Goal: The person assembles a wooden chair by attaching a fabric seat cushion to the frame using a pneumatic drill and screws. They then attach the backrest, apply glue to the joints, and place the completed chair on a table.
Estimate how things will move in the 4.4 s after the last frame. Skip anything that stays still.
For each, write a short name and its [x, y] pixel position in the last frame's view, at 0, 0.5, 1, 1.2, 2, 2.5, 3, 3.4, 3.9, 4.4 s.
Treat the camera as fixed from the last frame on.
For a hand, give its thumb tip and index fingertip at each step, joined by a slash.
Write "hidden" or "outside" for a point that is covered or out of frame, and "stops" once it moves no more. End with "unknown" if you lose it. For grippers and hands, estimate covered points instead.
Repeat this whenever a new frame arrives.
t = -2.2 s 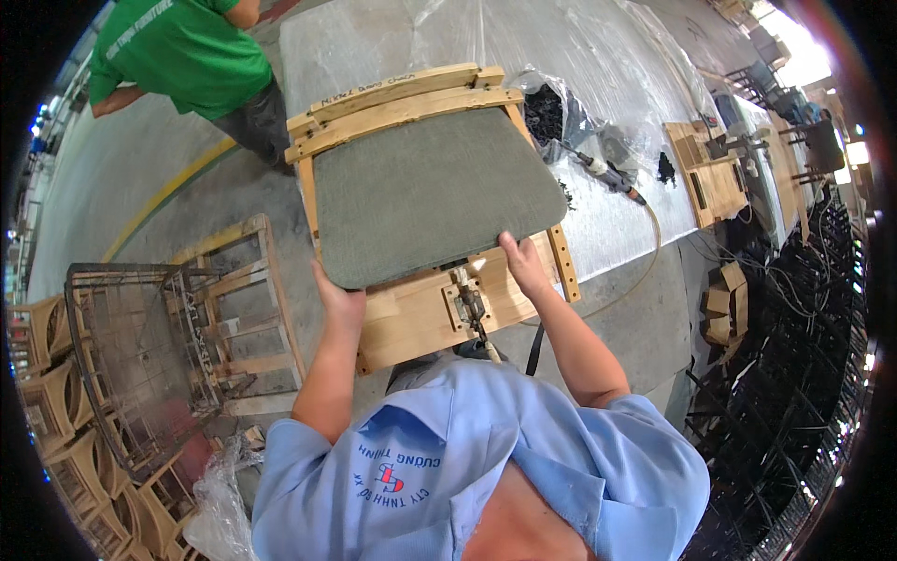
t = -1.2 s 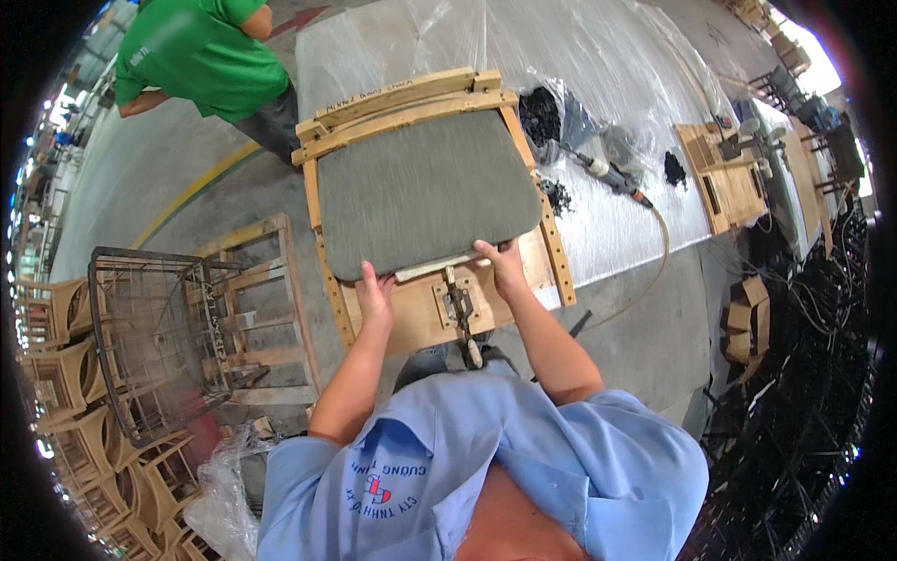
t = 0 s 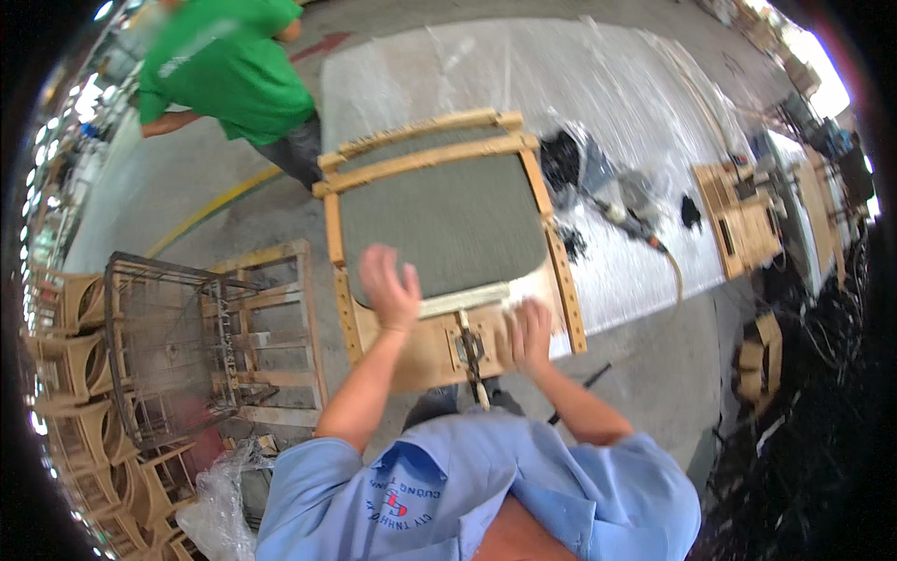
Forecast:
left hand: [407, 269]/[388, 253] [468, 268]/[455, 246] [470, 264]/[462, 242] [469, 260]/[465, 243] [465, 256]/[463, 247] [463, 257]/[462, 248] [465, 258]/[462, 249] [464, 252]/[462, 241] [446, 261]/[444, 246] [544, 200]/[546, 194]
right hand: [515, 324]/[521, 305] [482, 404]/[479, 394] [469, 366]/[471, 363] [470, 369]/[465, 367] [499, 366]/[480, 358] [510, 358]/[499, 336] [469, 313]/[495, 292] [460, 293]/[492, 274] [581, 271]/[587, 258] [573, 266]/[578, 254]

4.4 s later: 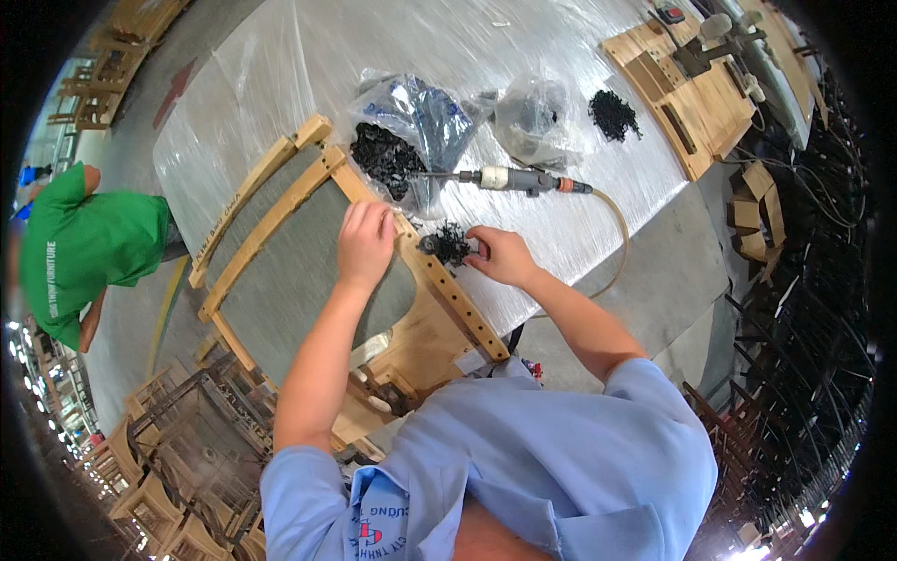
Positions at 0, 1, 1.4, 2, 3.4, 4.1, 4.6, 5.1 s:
pneumatic drill with air hose: [519, 180] [519, 180] [519, 180] [519, 180] [519, 180] [518, 174] [640, 211] [533, 429]
small black bracket: hidden [417, 175] [308, 312] [285, 361] stops
small metal washer: hidden hidden hidden [327, 264] [450, 265] hidden hidden hidden
small black screw: hidden hidden hidden hidden [455, 262] hidden hidden [384, 312]
left hand: [389, 217]/[386, 210] [389, 171]/[386, 171] [318, 260]/[319, 261] [313, 298]/[305, 290] [443, 269]/[443, 263] [413, 273]/[413, 276] [395, 307]/[400, 303] [357, 307]/[370, 307]
right hand: [471, 254]/[473, 236] [472, 234]/[477, 231] [416, 182]/[422, 179] [385, 172]/[396, 167] [460, 267]/[462, 261] [506, 150]/[482, 172] [616, 209]/[623, 187] [506, 445]/[488, 416]

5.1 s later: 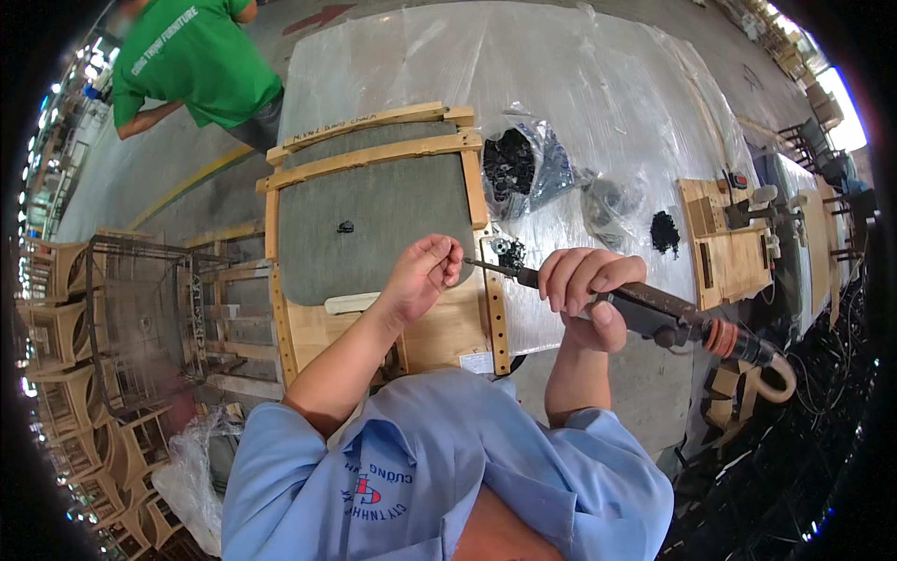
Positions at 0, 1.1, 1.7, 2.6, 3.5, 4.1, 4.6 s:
pneumatic drill with air hose: [631, 304] [554, 285] [553, 255] [536, 226] [529, 223] [490, 150] [470, 139]
small black bracket: [345, 226] [345, 226] [349, 225] [425, 155] stops
small black screw: [462, 259] [443, 223] [442, 217] [448, 196] [441, 198] [426, 148] [412, 148]
left hand: [444, 242]/[453, 249] [407, 233]/[412, 238] [355, 211]/[347, 212] [427, 161]/[424, 143] [426, 158]/[425, 139] [429, 159]/[429, 140] [426, 155]/[423, 147]
right hand: [603, 322]/[603, 288] [525, 280]/[534, 257] [522, 254]/[527, 234] [505, 232]/[513, 215] [499, 227]/[506, 213] [466, 147]/[477, 132] [447, 137]/[450, 122]

